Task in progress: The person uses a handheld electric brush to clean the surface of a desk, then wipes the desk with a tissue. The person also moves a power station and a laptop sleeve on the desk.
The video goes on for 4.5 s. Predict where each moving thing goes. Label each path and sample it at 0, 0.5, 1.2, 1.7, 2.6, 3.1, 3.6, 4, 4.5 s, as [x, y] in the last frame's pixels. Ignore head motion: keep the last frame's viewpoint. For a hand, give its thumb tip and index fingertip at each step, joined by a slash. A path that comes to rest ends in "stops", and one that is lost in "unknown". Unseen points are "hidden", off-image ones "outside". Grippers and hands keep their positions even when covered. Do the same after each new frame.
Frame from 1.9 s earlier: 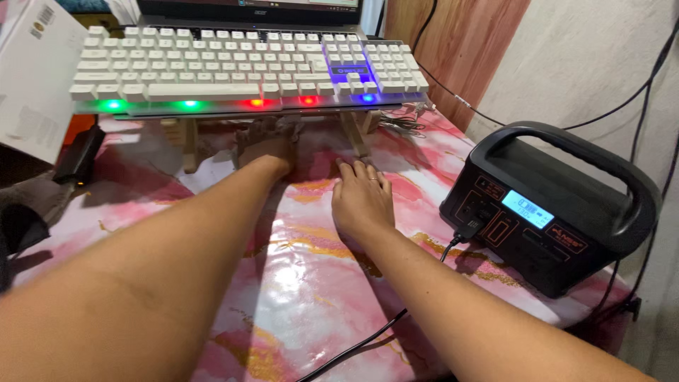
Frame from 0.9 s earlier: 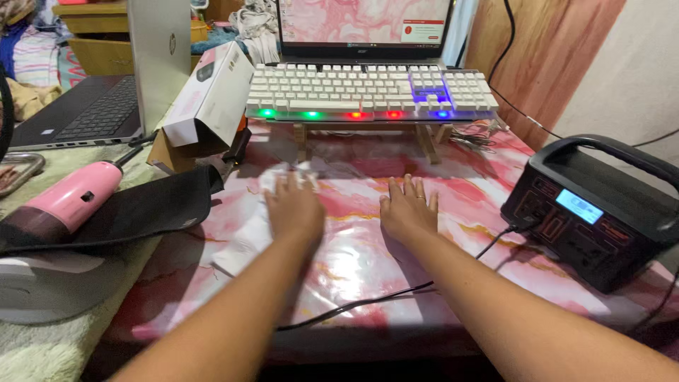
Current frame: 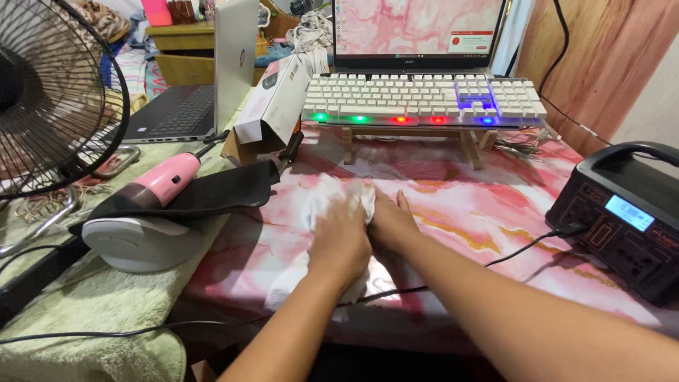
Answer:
white tissue: [331, 228] [313, 230] [286, 194] [306, 183] [244, 269] [359, 242] [360, 178] [384, 189] [378, 193]
left hand: [352, 218]/[346, 204] [342, 226]/[350, 205] [312, 180]/[311, 182] [327, 175]/[333, 160] [256, 240]/[250, 208] [384, 239]/[394, 220] [390, 175]/[385, 175] [404, 183]/[403, 178] [402, 185]/[401, 177]
right hand: [366, 214]/[361, 190] [364, 206]/[363, 191] [368, 202]/[366, 189] [375, 202]/[372, 188] [371, 208]/[383, 186] [429, 205]/[457, 184] [434, 184]/[451, 172] [432, 182]/[457, 173] [433, 183]/[452, 173]

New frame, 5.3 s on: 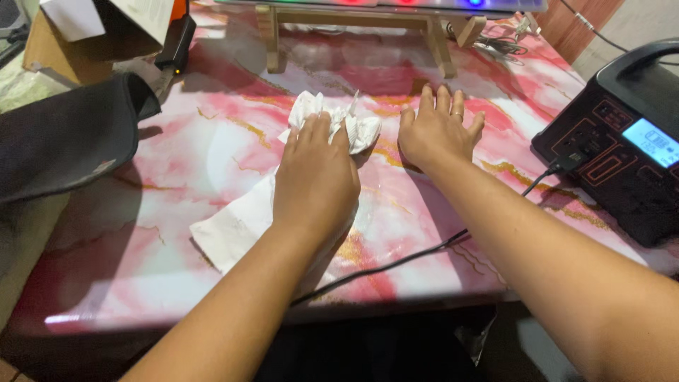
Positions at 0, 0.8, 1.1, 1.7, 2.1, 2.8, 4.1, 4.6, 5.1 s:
white tissue: [286, 175] [303, 74] [296, 127] [286, 147] [286, 152] [310, 130] [200, 233] [344, 193] [371, 138]
left hand: [343, 154]/[338, 125] [341, 79]/[338, 73] [344, 100]/[334, 101] [335, 115]/[326, 103] [335, 119]/[330, 108] [353, 108]/[352, 98] [249, 189]/[241, 156] [410, 175]/[409, 155] [394, 56]/[398, 63]
right hand: [409, 111]/[430, 85] [404, 111]/[429, 86] [405, 113]/[428, 88] [404, 112]/[429, 86] [404, 112]/[430, 85] [410, 111]/[434, 87] [310, 156]/[314, 133] [479, 64]/[461, 58] outside

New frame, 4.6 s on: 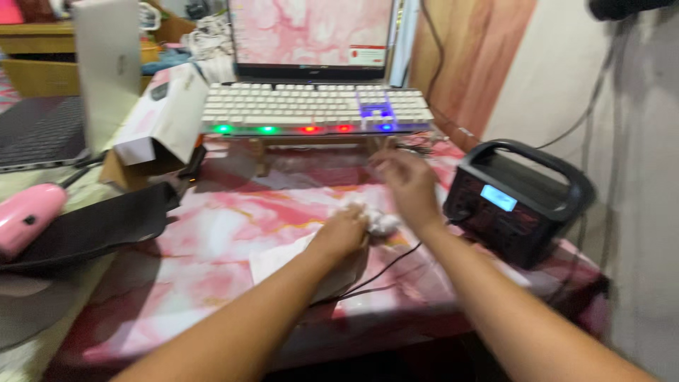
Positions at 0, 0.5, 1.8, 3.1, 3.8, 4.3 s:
white tissue: [324, 249] [337, 208] [377, 216] [448, 201] [361, 171] [456, 241]
black portable power station: [515, 204] [505, 204] [212, 236] stops
left hand: [368, 232]/[366, 220] [344, 161]/[349, 164] [396, 198]/[376, 180] [453, 196]/[456, 185] [368, 178]/[371, 171] [454, 209]/[457, 203]
right hand: [384, 162]/[377, 160] [511, 162]/[523, 146] [451, 199]/[465, 187] [475, 211]/[489, 196] [474, 208]/[488, 193] [500, 195]/[497, 214]

